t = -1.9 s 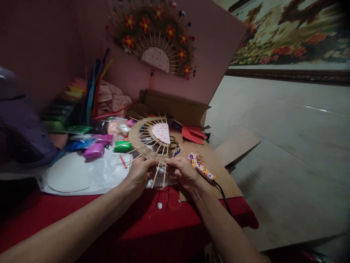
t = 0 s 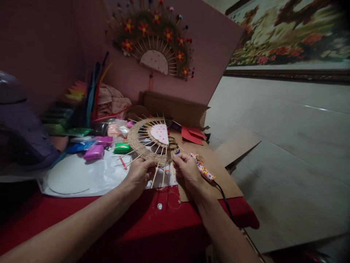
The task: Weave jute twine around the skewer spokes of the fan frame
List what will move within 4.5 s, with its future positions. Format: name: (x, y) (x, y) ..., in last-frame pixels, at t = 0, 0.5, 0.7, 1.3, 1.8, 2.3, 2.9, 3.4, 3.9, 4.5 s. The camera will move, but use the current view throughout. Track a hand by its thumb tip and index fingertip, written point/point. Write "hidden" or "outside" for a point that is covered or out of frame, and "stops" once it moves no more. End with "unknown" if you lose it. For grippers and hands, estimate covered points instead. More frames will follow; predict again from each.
fan frame with skewer spokes and woven jute: (150, 140) (150, 140) (150, 140) (150, 140) (151, 139) (153, 137) (151, 137) (150, 138) (152, 132) (177, 128)
jute twine strand: (172, 157) (168, 162) (174, 157) (181, 153) (177, 158) (175, 158) (173, 156) (170, 153) hidden hidden
left hand: (159, 163)/(157, 159) (160, 163)/(158, 158) (159, 163)/(157, 159) (158, 164)/(158, 160) (158, 165)/(160, 161) (155, 161)/(161, 159) (154, 159)/(160, 157) (156, 158)/(160, 160) (160, 159)/(163, 159) (150, 146)/(159, 148)
right hand: (174, 154)/(176, 162) (168, 159)/(170, 166) (176, 153)/(177, 161) (188, 148)/(189, 157) (181, 152)/(181, 161) (175, 154)/(174, 161) (180, 150)/(172, 157) (173, 143)/(168, 149) unknown

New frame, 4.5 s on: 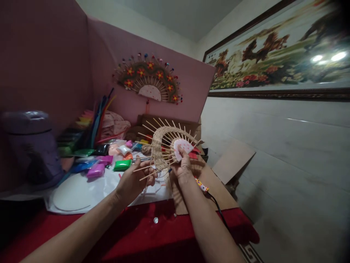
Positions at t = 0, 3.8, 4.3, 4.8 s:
fan frame with skewer spokes and woven jute: (171, 144) hidden (181, 141) (180, 141)
left hand: (147, 160)/(155, 162) (147, 164)/(146, 166) (151, 169)/(152, 166) (153, 171)/(155, 167)

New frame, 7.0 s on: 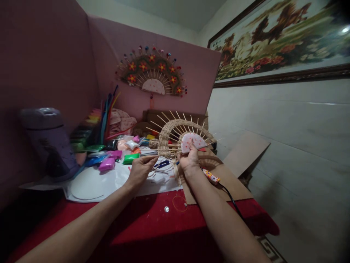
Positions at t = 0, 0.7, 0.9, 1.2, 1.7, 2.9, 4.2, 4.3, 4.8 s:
fan frame with skewer spokes and woven jute: (183, 135) (182, 136) (182, 136) (184, 136) (183, 137) (180, 138) (179, 139) (179, 139) (174, 140)
jute twine strand: (157, 157) (151, 155) (149, 153) (148, 152) (148, 152) (156, 162) (154, 160) (154, 160) (151, 162)
left hand: (160, 158)/(160, 157) (148, 153)/(143, 161) (147, 153)/(139, 162) (145, 152)/(140, 157) (147, 151)/(146, 154) (161, 162)/(159, 157) (158, 158)/(150, 162) (158, 158)/(151, 162) (156, 159)/(155, 158)
right hand: (189, 138)/(187, 140) (187, 141)/(187, 142) (187, 141)/(187, 142) (189, 141)/(188, 142) (189, 142)/(189, 141) (186, 142)/(186, 142) (184, 141)/(183, 143) (184, 141)/(183, 143) (181, 141)/(179, 143)

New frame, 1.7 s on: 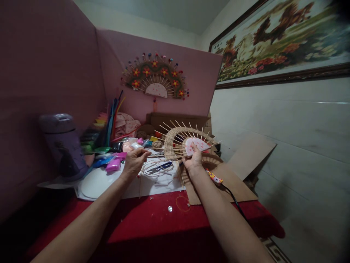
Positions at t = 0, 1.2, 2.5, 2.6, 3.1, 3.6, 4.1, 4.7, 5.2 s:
fan frame with skewer spokes and woven jute: (186, 139) (183, 140) (181, 140) (181, 140) (177, 142) (181, 140) (182, 140) (181, 140) (179, 142)
jute twine strand: (151, 153) (159, 163) (158, 161) (158, 161) (155, 162) (162, 165) (161, 162) (157, 160) (153, 154)
left hand: (151, 152)/(150, 155) (164, 163)/(163, 158) (161, 159)/(154, 163) (161, 159)/(155, 163) (159, 160)/(159, 159) (165, 165)/(165, 163) (162, 158)/(163, 161) (162, 158)/(161, 160) (154, 153)/(153, 155)
right hand: (191, 143)/(191, 143) (189, 144)/(188, 144) (187, 143)/(186, 144) (187, 143)/(186, 144) (183, 143)/(182, 144) (187, 142)/(186, 144) (188, 144)/(188, 145) (187, 144)/(186, 144) (184, 145)/(183, 144)

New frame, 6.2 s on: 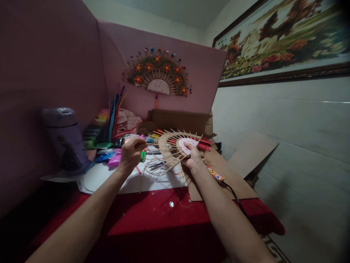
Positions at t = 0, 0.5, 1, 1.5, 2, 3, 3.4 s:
jute twine strand: (148, 144) (151, 146) (154, 149) (152, 149) (146, 147) (142, 143) (142, 144)
left hand: (148, 145)/(146, 145) (152, 146)/(150, 146) (157, 150)/(155, 149) (156, 150)/(155, 148) (147, 147)/(148, 146) (143, 143)/(142, 142) (144, 144)/(142, 146)

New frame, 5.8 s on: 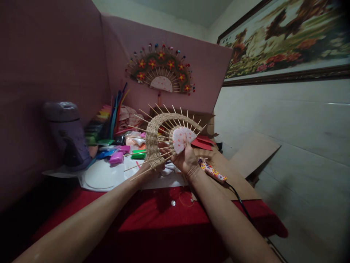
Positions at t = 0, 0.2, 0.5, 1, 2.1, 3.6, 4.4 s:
fan frame with skewer spokes and woven jute: (171, 134) (172, 134) (184, 130) (190, 128) (190, 128) (192, 129) (189, 130)
left hand: (167, 160)/(164, 165) (168, 157)/(167, 159) (166, 154)/(166, 150) (160, 147)/(160, 147) (160, 147)/(160, 151) (154, 157)/(153, 158) (165, 149)/(168, 150)
right hand: (184, 136)/(175, 138) (186, 135)/(176, 136) (197, 135)/(189, 133) (202, 135)/(194, 132) stops

